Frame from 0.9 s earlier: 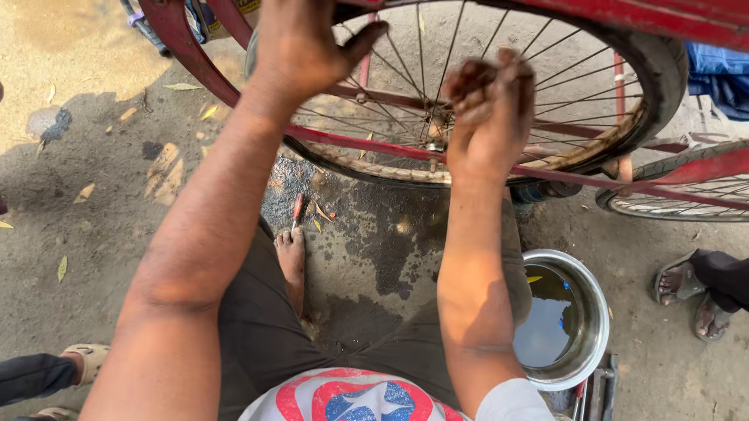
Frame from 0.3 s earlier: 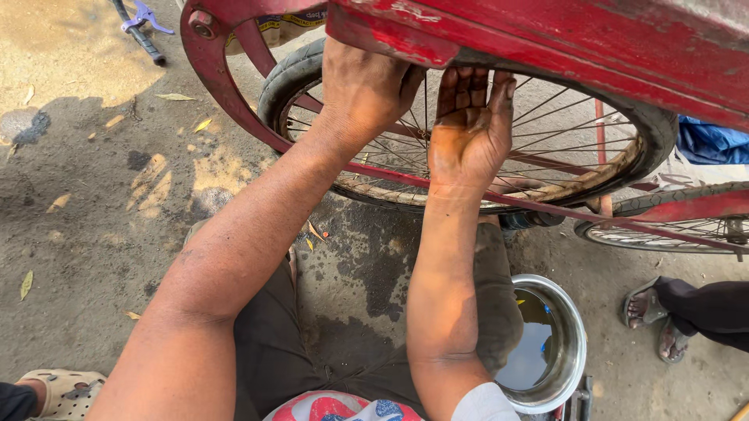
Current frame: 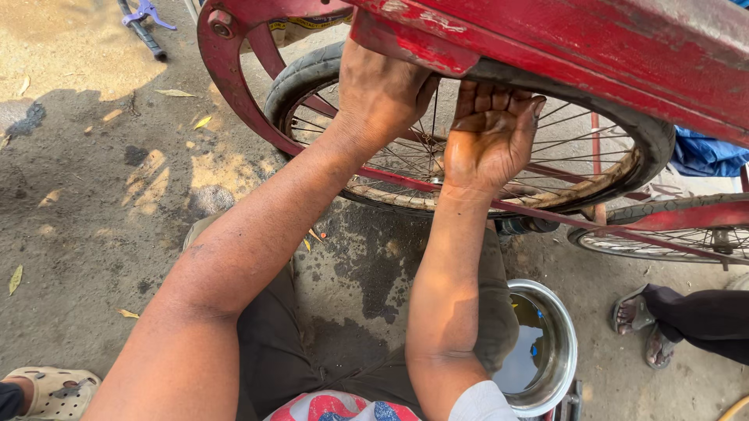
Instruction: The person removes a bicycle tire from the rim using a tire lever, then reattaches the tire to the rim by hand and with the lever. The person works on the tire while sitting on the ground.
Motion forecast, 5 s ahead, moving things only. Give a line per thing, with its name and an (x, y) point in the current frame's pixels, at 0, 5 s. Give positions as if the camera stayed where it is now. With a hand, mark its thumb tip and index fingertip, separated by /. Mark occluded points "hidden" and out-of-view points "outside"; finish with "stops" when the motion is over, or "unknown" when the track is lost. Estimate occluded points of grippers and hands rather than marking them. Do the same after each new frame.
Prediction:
spoked wheel with black tire: (466, 123) (470, 140)
right hand: (539, 105)/(534, 77) (451, 85)/(435, 63)

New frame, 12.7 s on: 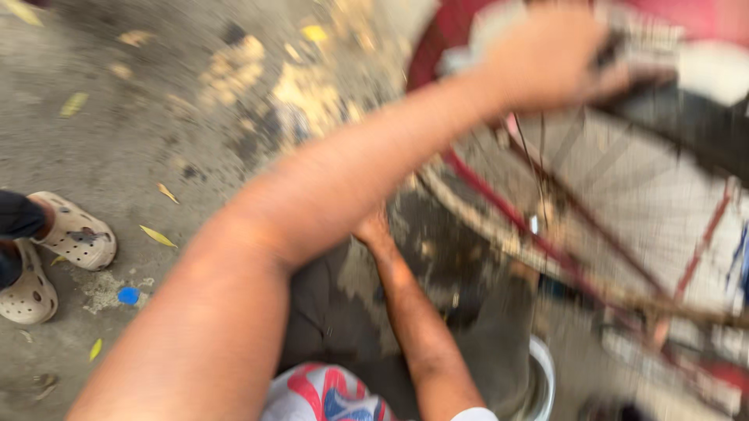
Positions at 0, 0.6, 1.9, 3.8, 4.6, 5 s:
spoked wheel with black tire: hidden (617, 205) (660, 228) hidden (647, 233) (624, 226)
red-handled metal tire lever: hidden (369, 242) hidden (407, 93) (364, 227) (701, 308)
right hand: (341, 210)/(348, 194) (375, 251)/(382, 237) (441, 397)/(441, 396) (416, 77)/(405, 55) (356, 225)/(367, 205) (675, 326)/(699, 323)

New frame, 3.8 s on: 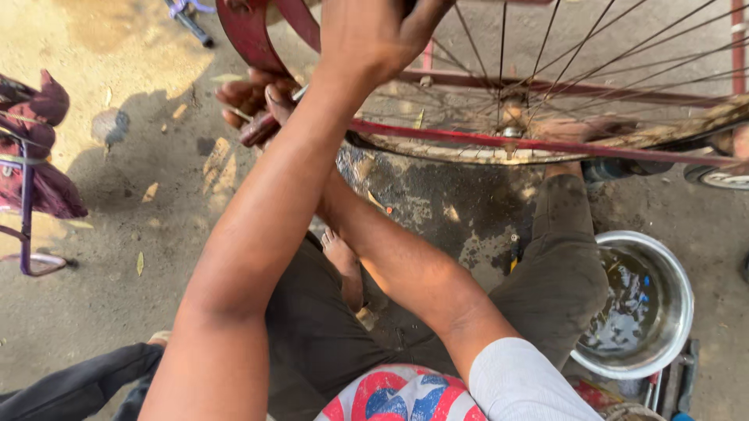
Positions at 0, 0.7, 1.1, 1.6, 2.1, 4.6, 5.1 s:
spoked wheel with black tire: hidden (564, 76) (555, 81) (546, 87) (545, 94) hidden (504, 117)
red-handled metal tire lever: (274, 115) (361, 228) (629, 116) outside outside (459, 223) (418, 163)
right hand: (269, 99)/(250, 91) (353, 230)/(350, 209) (620, 149)/(635, 131) outside outside (462, 250)/(471, 239) (423, 177)/(427, 180)

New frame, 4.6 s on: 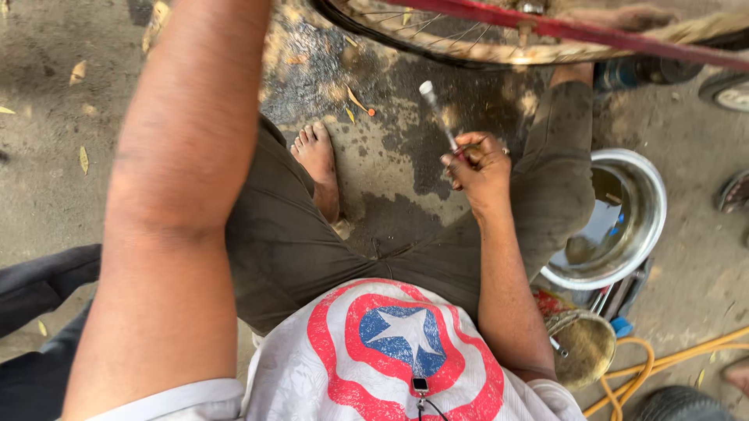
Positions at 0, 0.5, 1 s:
red-handled metal tire lever: (446, 125) (406, 48) hidden
right hand: (446, 157)/(458, 144) (410, 67)/(415, 72) (384, 15)/(391, 6)

